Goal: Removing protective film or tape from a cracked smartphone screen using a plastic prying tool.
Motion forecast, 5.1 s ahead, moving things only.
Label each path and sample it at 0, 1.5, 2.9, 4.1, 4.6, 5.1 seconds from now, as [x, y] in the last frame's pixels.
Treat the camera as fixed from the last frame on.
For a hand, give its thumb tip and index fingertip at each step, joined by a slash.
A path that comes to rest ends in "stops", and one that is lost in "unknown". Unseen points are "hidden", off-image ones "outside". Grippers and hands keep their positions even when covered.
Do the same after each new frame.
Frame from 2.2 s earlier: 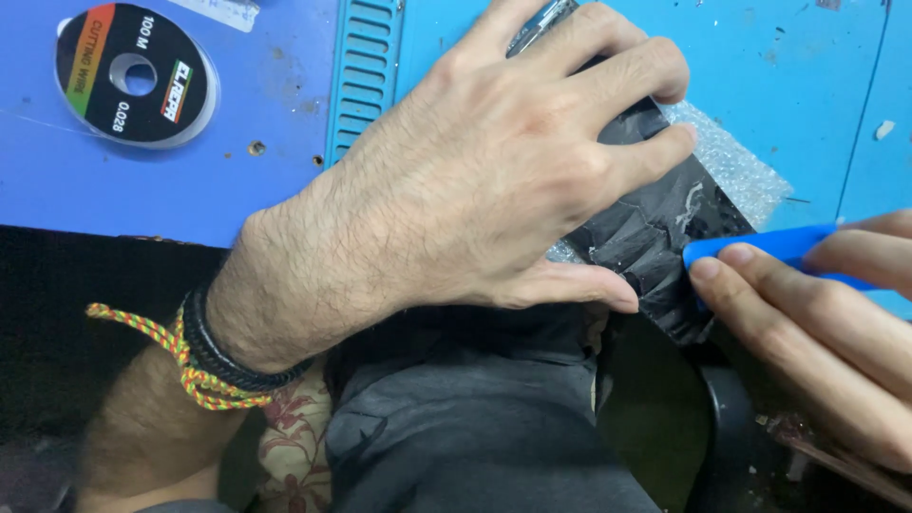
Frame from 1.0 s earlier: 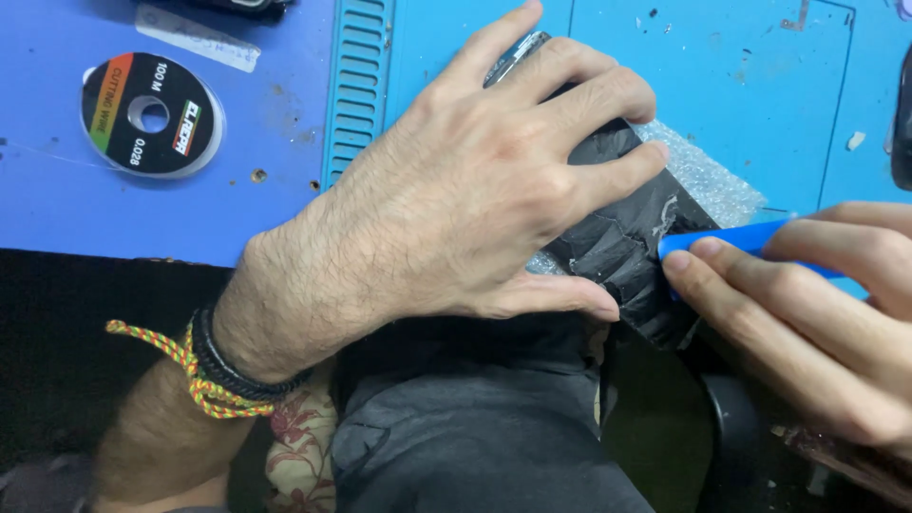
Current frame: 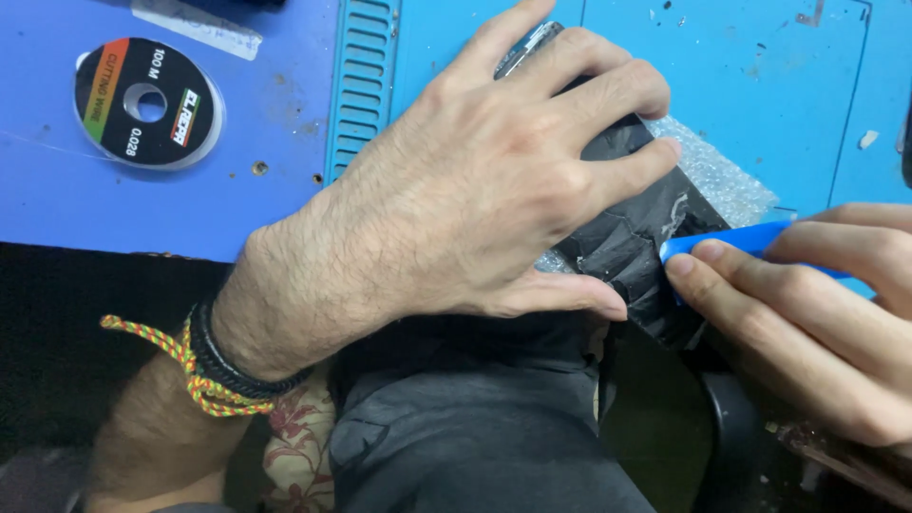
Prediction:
blue plastic pry card: [744, 245] [744, 243] [750, 262] [737, 261] [750, 269] [766, 293]
bubble wrap sheet: [647, 201] [647, 201] [647, 201] [647, 201] [647, 201] [657, 217]
left hand: [615, 318]/[662, 150] [609, 316]/[649, 152] [605, 320]/[643, 156] [611, 319]/[647, 156] [611, 323]/[643, 157] [631, 319]/[665, 131]
right hand: [743, 332]/[680, 259] [738, 332]/[674, 253] [746, 340]/[676, 266] [734, 369]/[666, 271] [754, 395]/[692, 289] [764, 350]/[723, 284]

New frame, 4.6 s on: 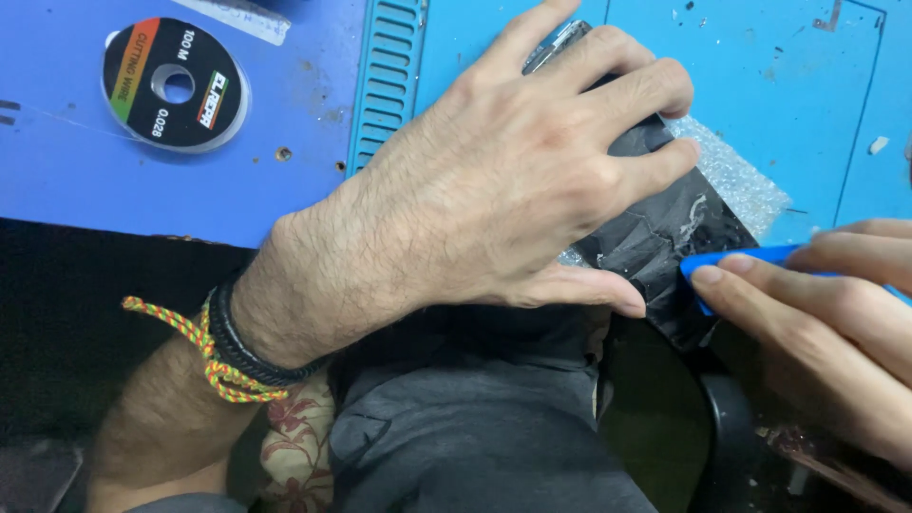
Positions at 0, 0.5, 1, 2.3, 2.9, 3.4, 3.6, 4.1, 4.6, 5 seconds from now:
blue plastic pry card: [765, 265] [782, 288] [761, 275] [765, 284] [765, 266] [761, 264] [762, 271] [769, 280] [761, 273] [759, 265]
bubble wrap sheet: [664, 201] [687, 208] [684, 207] [666, 205] stops
left hand: [630, 315]/[670, 149] [651, 311]/[693, 123] [641, 306]/[688, 129] [640, 300]/[670, 128] [641, 295]/[676, 124] [640, 302]/[670, 126] [639, 301]/[669, 129] [641, 305]/[669, 134] [638, 304]/[664, 131] [640, 302]/[660, 130]
right hand: [765, 390]/[707, 284] [777, 345]/[741, 279] [746, 340]/[712, 261] [757, 353]/[703, 265] [754, 333]/[700, 259] [756, 336]/[700, 256] [744, 318]/[696, 255] [760, 325]/[703, 259] [755, 324]/[697, 254] [750, 327]/[689, 255]

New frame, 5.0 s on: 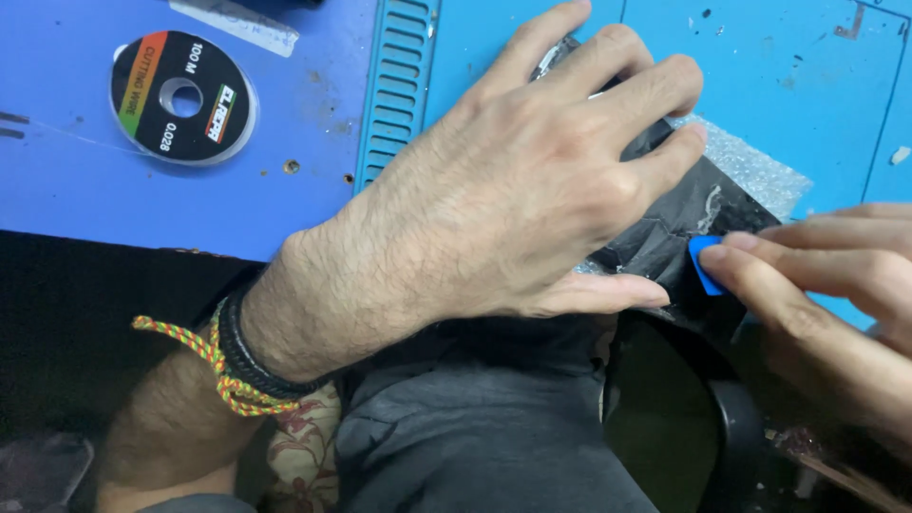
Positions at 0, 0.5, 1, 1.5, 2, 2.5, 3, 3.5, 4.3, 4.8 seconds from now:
left hand: [647, 301]/[672, 129] [643, 301]/[666, 131] [641, 299]/[665, 135] [637, 303]/[661, 131] [639, 301]/[662, 129] [638, 304]/[661, 132] stops

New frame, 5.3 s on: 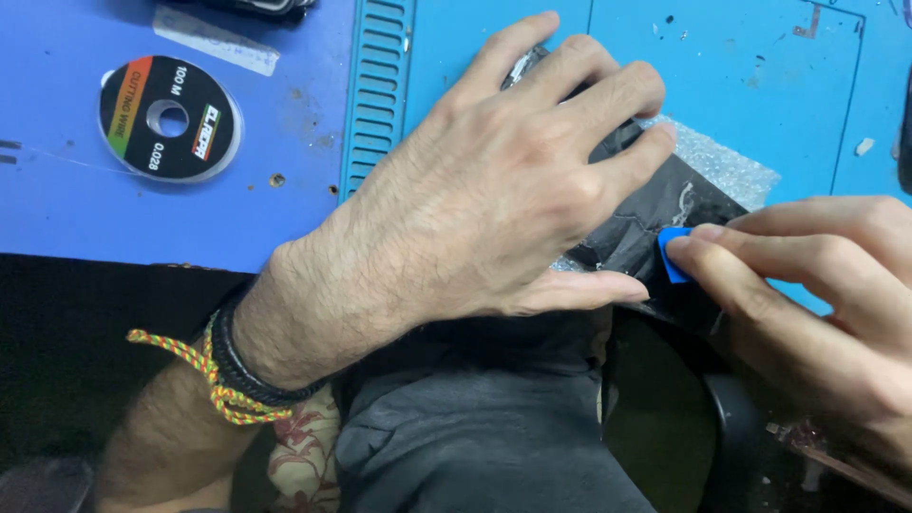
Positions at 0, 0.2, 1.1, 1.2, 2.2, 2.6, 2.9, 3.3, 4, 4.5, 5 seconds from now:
blue plastic pry card: [737, 259] [801, 254] [773, 251] [778, 251] [761, 248] [787, 254] [782, 252] [775, 237] [769, 248] [761, 239] [761, 245]
cracked black smartphone screen: [621, 188] [625, 189] [655, 190] [652, 191] [653, 191] [655, 189] [650, 189] [652, 187] [644, 187] stops
bubble wrap sheet: [654, 201] [660, 197] [676, 202] stops
left hand: [631, 297]/[654, 127] [645, 287]/[652, 115] [657, 284]/[681, 115] [655, 284]/[677, 114] [655, 283]/[677, 114] [655, 283]/[681, 112] [654, 286]/[680, 112] [650, 285]/[680, 114] [643, 291]/[671, 112] stops
right hand: [744, 317]/[683, 250] [807, 266]/[804, 243] [758, 311]/[718, 235] [763, 307]/[717, 233] [759, 303]/[711, 234] [774, 324]/[717, 233] [779, 302]/[715, 231] [775, 296]/[719, 224] [751, 314]/[703, 232] [767, 310]/[703, 220] [777, 305]/[718, 224]

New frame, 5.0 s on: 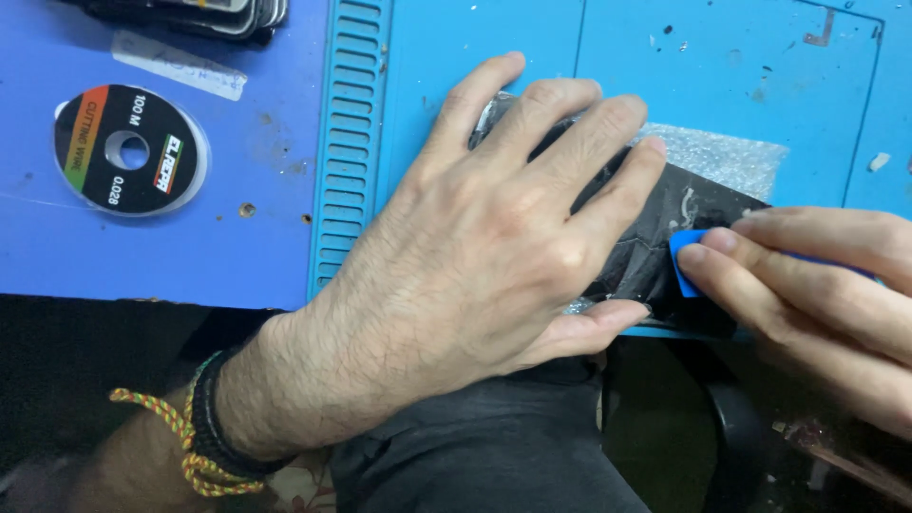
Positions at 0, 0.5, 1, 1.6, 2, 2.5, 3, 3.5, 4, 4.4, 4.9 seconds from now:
left hand: [626, 324]/[640, 143] [624, 322]/[632, 150] [620, 324]/[628, 151] [624, 319]/[623, 150] [625, 320]/[628, 151] [620, 319]/[617, 149] [622, 319]/[618, 152] [624, 321]/[626, 154] [622, 322]/[630, 151] [626, 328]/[636, 157] [634, 328]/[648, 162]
right hand: [769, 329]/[705, 247] [765, 322]/[697, 246] [765, 313]/[694, 246] [756, 348]/[695, 247] [762, 339]/[691, 261] [744, 326]/[684, 253] [765, 328]/[689, 251] [768, 343]/[691, 244] [752, 335]/[690, 248] [768, 330]/[699, 251] [763, 322]/[698, 256]

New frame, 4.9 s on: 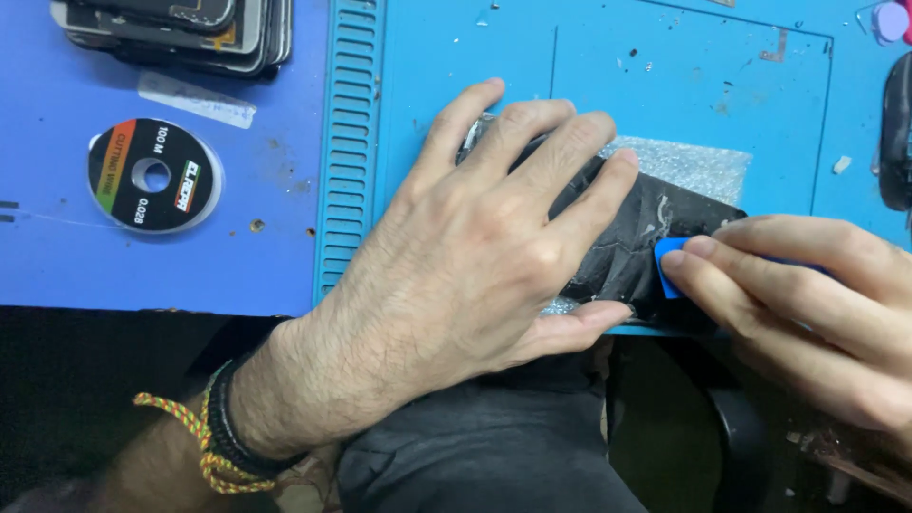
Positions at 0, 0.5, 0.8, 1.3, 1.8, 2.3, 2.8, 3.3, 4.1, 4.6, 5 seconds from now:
blue plastic pry card: [732, 274] [733, 271] [737, 276] [731, 275] [719, 271] outside outside outside [869, 237] [767, 264] [754, 267]
cracked black smartphone screen: [598, 225] [599, 226] [599, 229] [593, 229] [597, 232] [638, 251] [662, 277] [666, 285] [646, 252] [635, 228] [612, 238]
left hand: [612, 317]/[614, 157] [611, 325]/[617, 158] [609, 325]/[614, 161] [605, 330]/[609, 165] [609, 328]/[620, 163] [636, 338]/[668, 179] [651, 357]/[704, 190] [655, 361]/[698, 196] [644, 322]/[682, 159] [635, 308]/[652, 155] [632, 331]/[643, 172]
right hand: [743, 310]/[674, 248] [757, 324]/[677, 244] [751, 321]/[674, 251] [753, 335]/[677, 251] [737, 330]/[679, 251] outside/[873, 206] [895, 225]/outside [868, 241]/outside [866, 216]/[884, 170] [753, 287]/[740, 235] [744, 303]/[693, 253]

